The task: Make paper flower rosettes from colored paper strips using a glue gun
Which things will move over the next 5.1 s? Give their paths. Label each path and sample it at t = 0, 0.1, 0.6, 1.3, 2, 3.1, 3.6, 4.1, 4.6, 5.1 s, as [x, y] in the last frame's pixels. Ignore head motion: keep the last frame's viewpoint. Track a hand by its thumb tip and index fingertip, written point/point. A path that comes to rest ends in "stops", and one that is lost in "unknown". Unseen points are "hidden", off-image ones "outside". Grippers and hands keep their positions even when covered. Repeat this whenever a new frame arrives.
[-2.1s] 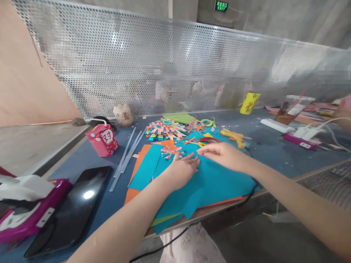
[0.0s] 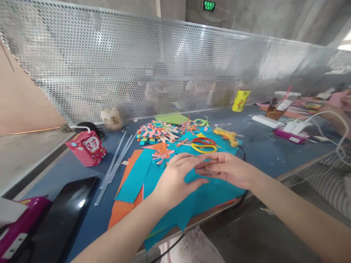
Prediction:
yellow hot glue gun: [228, 135] [228, 135] [228, 135] [228, 135] [228, 135] [228, 135] [228, 135] [223, 133] [222, 117] [220, 116]
left hand: [206, 181]/[207, 160] [206, 180]/[207, 162] [191, 160]/[193, 157] [187, 173]/[192, 176] outside/[263, 233] [232, 198]/[234, 174] [273, 251]/[283, 256] [170, 163]/[168, 143] [194, 164]/[196, 152] [206, 180]/[211, 172]
right hand: [207, 168]/[198, 159] [205, 168]/[197, 155] [204, 160]/[194, 152] [211, 163]/[204, 150] [213, 165]/[204, 157] [231, 151]/[217, 144] [240, 129]/[239, 136] [218, 135]/[224, 137] [222, 121]/[225, 123] [219, 122]/[222, 122]

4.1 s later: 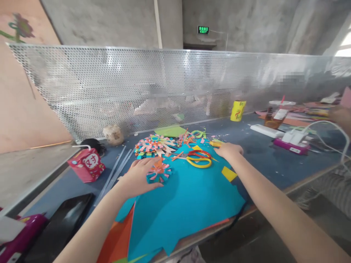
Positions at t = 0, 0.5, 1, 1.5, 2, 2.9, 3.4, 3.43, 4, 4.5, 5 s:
yellow hot glue gun: [219, 145] [215, 130] [212, 129] [200, 140] [198, 142] [202, 138] stops
small teal paper strip: hidden hidden [200, 181] [181, 169] [177, 165] [170, 157] [177, 162] [177, 162] [177, 162] [176, 161] [175, 160]
left hand: [162, 179]/[161, 158] [187, 179]/[189, 166] [197, 196]/[204, 187] [172, 171]/[178, 166] [176, 165]/[175, 162] [175, 163]/[171, 159] [181, 170]/[177, 167] [181, 170]/[177, 167] [181, 169]/[176, 166] stops
right hand: [214, 147]/[220, 149] [215, 134]/[220, 135] [211, 135]/[215, 135] [200, 147]/[205, 141] [199, 150]/[204, 141] [201, 148]/[208, 136] [201, 148]/[208, 137] [201, 148]/[207, 137] [202, 148]/[206, 139] stops

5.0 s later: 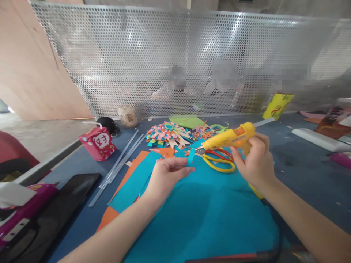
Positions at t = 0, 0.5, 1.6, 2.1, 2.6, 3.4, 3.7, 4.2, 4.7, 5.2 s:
yellow hot glue gun: [233, 137] [233, 136] [259, 150] stops
paper rosette with orange tails: [167, 156] [167, 156] [167, 156] [167, 156] [167, 156] [167, 156] [168, 171] [173, 162] [167, 170] [166, 167]
small teal paper strip: [191, 158] [193, 160] [189, 156] [192, 157] [187, 153] [191, 157] [199, 140] [197, 134] [190, 136] [191, 135]
left hand: [196, 169]/[191, 163] [198, 173]/[191, 166] [197, 166]/[189, 161] [196, 168]/[191, 163] [191, 161]/[187, 161] [196, 166]/[194, 166] [178, 187]/[181, 159] [173, 171]/[179, 171] [161, 154]/[159, 157] [164, 163]/[157, 153]
right hand: [232, 148]/[239, 141] [231, 149]/[241, 138] [249, 163]/[255, 167] unknown

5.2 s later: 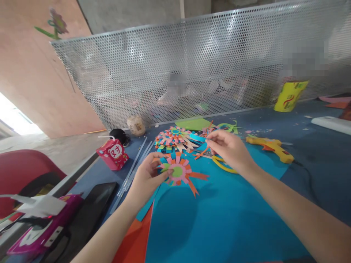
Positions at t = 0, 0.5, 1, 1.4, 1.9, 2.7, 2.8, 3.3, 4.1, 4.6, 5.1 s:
paper rosette with orange tails: [177, 172] [172, 167] [185, 174] [184, 173] [176, 170] [179, 172] [177, 171] [176, 171] [187, 174] [185, 172] [183, 171]
small teal paper strip: [198, 138] [205, 145] [206, 148] [201, 147] [200, 153] [201, 170] [201, 170] [200, 170] [204, 148] [204, 148] [202, 150]
left hand: [174, 168]/[166, 159] [159, 186]/[166, 189] [179, 177]/[172, 170] [178, 176]/[169, 166] [170, 173]/[171, 170] [169, 182]/[172, 182] [168, 180]/[170, 180] [168, 181]/[166, 175] [182, 174]/[174, 171] [182, 171]/[175, 166] [181, 170]/[172, 166]
right hand: [206, 141]/[207, 141] [219, 149]/[216, 147] [216, 146]/[214, 144] [213, 147]/[211, 149] [213, 150]/[209, 151] [222, 175]/[207, 174] [223, 179]/[206, 175] [215, 174]/[206, 173] [198, 157]/[204, 160] [198, 157]/[197, 157] [195, 159]/[197, 157]

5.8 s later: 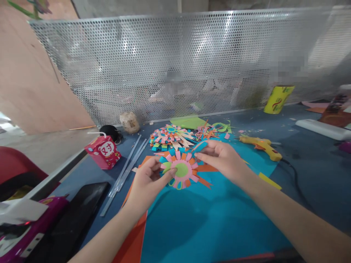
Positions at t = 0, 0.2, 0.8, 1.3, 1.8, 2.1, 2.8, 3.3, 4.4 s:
paper rosette with orange tails: [180, 169] [178, 167] [181, 171] [183, 172] [184, 172] [174, 164] [179, 169] stops
small teal paper strip: [199, 148] [195, 145] [200, 147] [201, 150] [202, 149] [195, 157] [202, 173] [204, 173] hidden
left hand: [178, 169]/[168, 166] [176, 166]/[166, 167] [179, 168]/[169, 169] [181, 170]/[172, 167] [180, 173]/[174, 169] [167, 172]/[168, 169] [166, 180]/[169, 180] [165, 181]/[170, 180] [169, 175]/[176, 178]
right hand: [194, 155]/[196, 155] [195, 154]/[196, 154] [194, 155]/[193, 152] [192, 159]/[194, 154] [193, 159]/[195, 155] [199, 162]/[195, 149] [198, 173]/[190, 170] [199, 172]/[190, 170] unknown

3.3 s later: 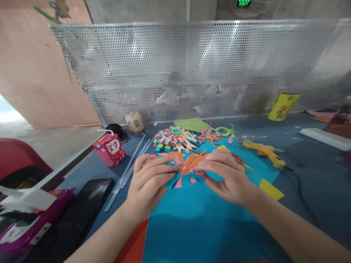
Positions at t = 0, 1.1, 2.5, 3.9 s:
yellow hot glue gun: [266, 151] hidden [215, 142] [216, 141]
paper rosette with orange tails: [185, 168] [184, 167] [177, 159] [177, 158]
left hand: [170, 180]/[175, 179] [173, 175]/[181, 178] [170, 168]/[174, 169] [169, 167]/[173, 169]

